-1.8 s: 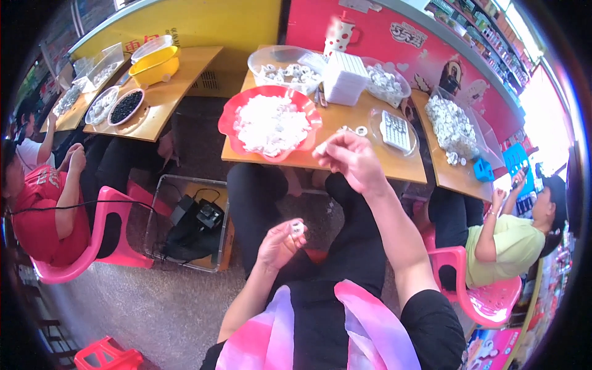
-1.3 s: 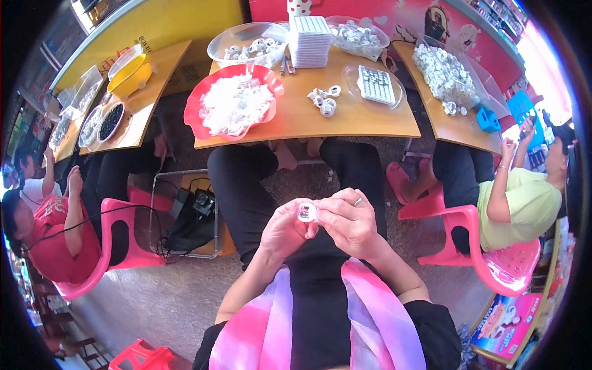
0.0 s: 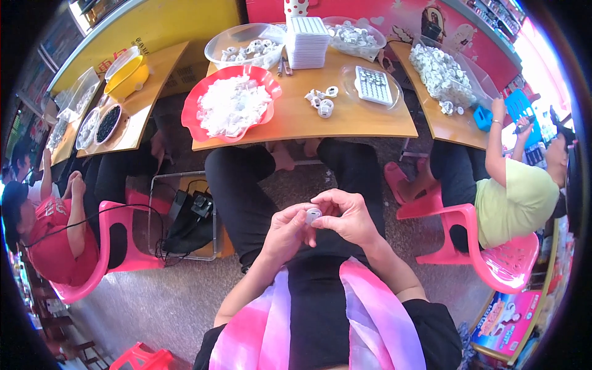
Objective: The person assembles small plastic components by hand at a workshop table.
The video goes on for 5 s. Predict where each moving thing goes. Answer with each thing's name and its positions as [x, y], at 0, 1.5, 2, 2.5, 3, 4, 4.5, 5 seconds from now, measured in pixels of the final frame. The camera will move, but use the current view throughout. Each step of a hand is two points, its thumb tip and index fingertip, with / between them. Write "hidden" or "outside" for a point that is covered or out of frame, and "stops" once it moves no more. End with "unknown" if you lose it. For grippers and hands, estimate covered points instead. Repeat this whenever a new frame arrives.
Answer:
white round plastic light housing: [314, 216] [314, 216] [319, 201] [351, 70] hidden hidden hidden hidden
white round plastic light housing: hidden hidden hidden hidden hidden [317, 162] [295, 199] [297, 201]
left hand: [302, 210]/[317, 207] [314, 219]/[320, 206] [310, 210]/[314, 193] [294, 207]/[297, 198] [314, 180]/[317, 176] [294, 162]/[313, 148] [288, 203]/[291, 188] [291, 204]/[294, 190]
right hand: [313, 221]/[313, 205] [320, 213]/[322, 214] [324, 199]/[321, 196] [359, 72]/[359, 69] [324, 70]/[321, 66] [322, 171]/[316, 145] [372, 116]/[372, 112] [374, 83]/[371, 82]

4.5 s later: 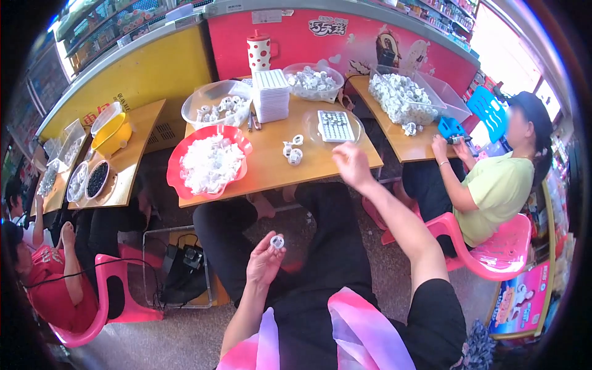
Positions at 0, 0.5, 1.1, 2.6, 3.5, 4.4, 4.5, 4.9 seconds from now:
white round plastic light housing: [278, 242] [280, 243] [281, 238] [294, 243] hidden [279, 239] stops
left hand: [271, 246]/[272, 232] [275, 247]/[276, 234] [273, 241]/[277, 228] [292, 251]/[293, 236] [306, 247]/[307, 235] [274, 240]/[277, 232] stops
right hand: [336, 155]/[336, 152] [336, 123]/[333, 122] [338, 125]/[333, 123] [304, 246]/[300, 241] [308, 234]/[302, 234] [316, 159]/[308, 153] stops

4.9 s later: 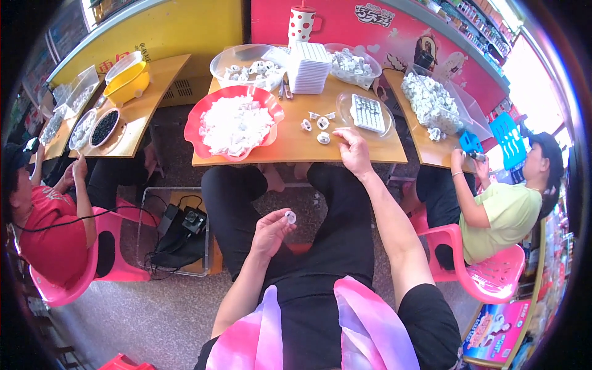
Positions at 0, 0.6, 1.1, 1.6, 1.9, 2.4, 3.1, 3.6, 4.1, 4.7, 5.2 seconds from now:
white round plastic light housing: [290, 217] [289, 217] [288, 217] [295, 221] [301, 226] stops
silver button battery: hidden [346, 147] [330, 174] [308, 211] hidden hidden hidden hidden hidden hidden hidden
left hand: [285, 218]/[289, 210] [285, 218]/[288, 210] [283, 217]/[287, 209] [288, 225]/[293, 212] [296, 232]/[298, 216] [297, 232]/[298, 216] [296, 223]/[300, 211] stops
right hand: [343, 144]/[336, 134] [360, 138]/[357, 133] [348, 147]/[348, 145] [317, 213]/[318, 210] [313, 232]/[311, 226] [307, 234]/[306, 227] [379, 118]/[377, 113] [374, 120]/[372, 114] [367, 118]/[368, 117] [365, 116]/[365, 115] [370, 110]/[371, 110]

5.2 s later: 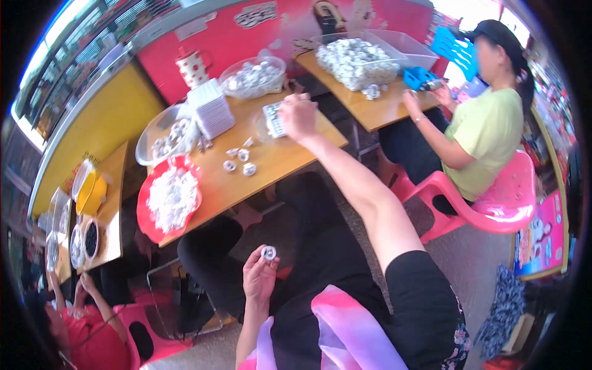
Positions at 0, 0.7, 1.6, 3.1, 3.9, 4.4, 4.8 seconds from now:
white round plastic light housing: [268, 253] [272, 254] [270, 253] [268, 257] [253, 253] stops
small white plastic cover: hidden hidden hidden hidden hidden [181, 181] [262, 162]
left hand: [261, 258]/[262, 247] [266, 261]/[266, 247] [267, 260]/[267, 246] [270, 258]/[268, 247] [252, 259]/[247, 241] [247, 259]/[244, 243] [247, 259]/[245, 245]
right hand: [279, 113]/[280, 112] [278, 256]/[277, 253] [278, 257]/[275, 253] [276, 255]/[275, 256] [189, 196]/[186, 194] [183, 184]/[181, 184] [262, 160]/[263, 159]

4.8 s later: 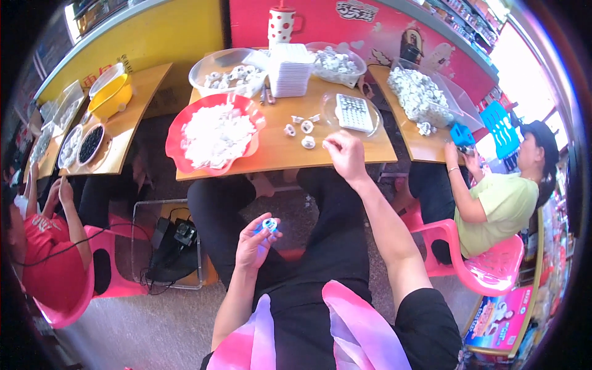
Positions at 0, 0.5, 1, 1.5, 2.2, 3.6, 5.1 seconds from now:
white round plastic light housing: [270, 225] [283, 229] [290, 229] [295, 233] [300, 236] stops
small white plastic cover: [326, 144] [329, 148] [332, 149] [313, 231] [304, 235] hidden hidden
left hand: [267, 229]/[269, 214] [274, 231]/[282, 216] [280, 231]/[294, 217] [283, 227]/[297, 221] [291, 235]/[299, 225] [300, 237]/[302, 231] [297, 237]/[298, 228]
right hand: [327, 143]/[328, 142] [344, 146]/[344, 144] [334, 148]/[335, 145] [313, 232]/[313, 226] [306, 243]/[308, 238] [303, 243]/[305, 232] [309, 242]/[309, 228]

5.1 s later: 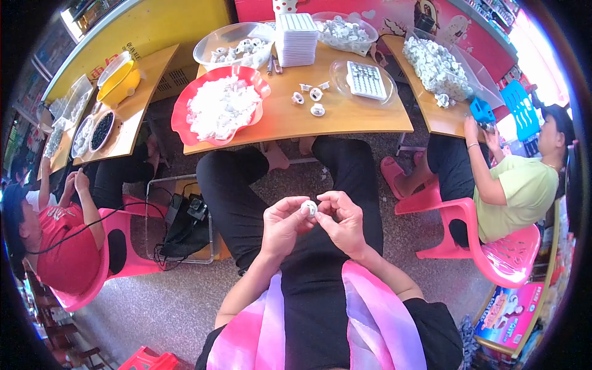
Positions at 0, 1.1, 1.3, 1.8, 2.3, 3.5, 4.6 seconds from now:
left hand: [306, 208]/[308, 198] [310, 210]/[311, 202] [309, 208]/[310, 199] [309, 209]/[310, 202] [308, 209]/[311, 196] [311, 209]/[318, 202] [307, 226]/[305, 224]
right hand: [318, 213]/[319, 199] [318, 212]/[321, 197] [318, 213]/[319, 196] [315, 215]/[319, 200] [315, 217]/[317, 201] [323, 207]/[324, 209] [200, 344]/[196, 324]

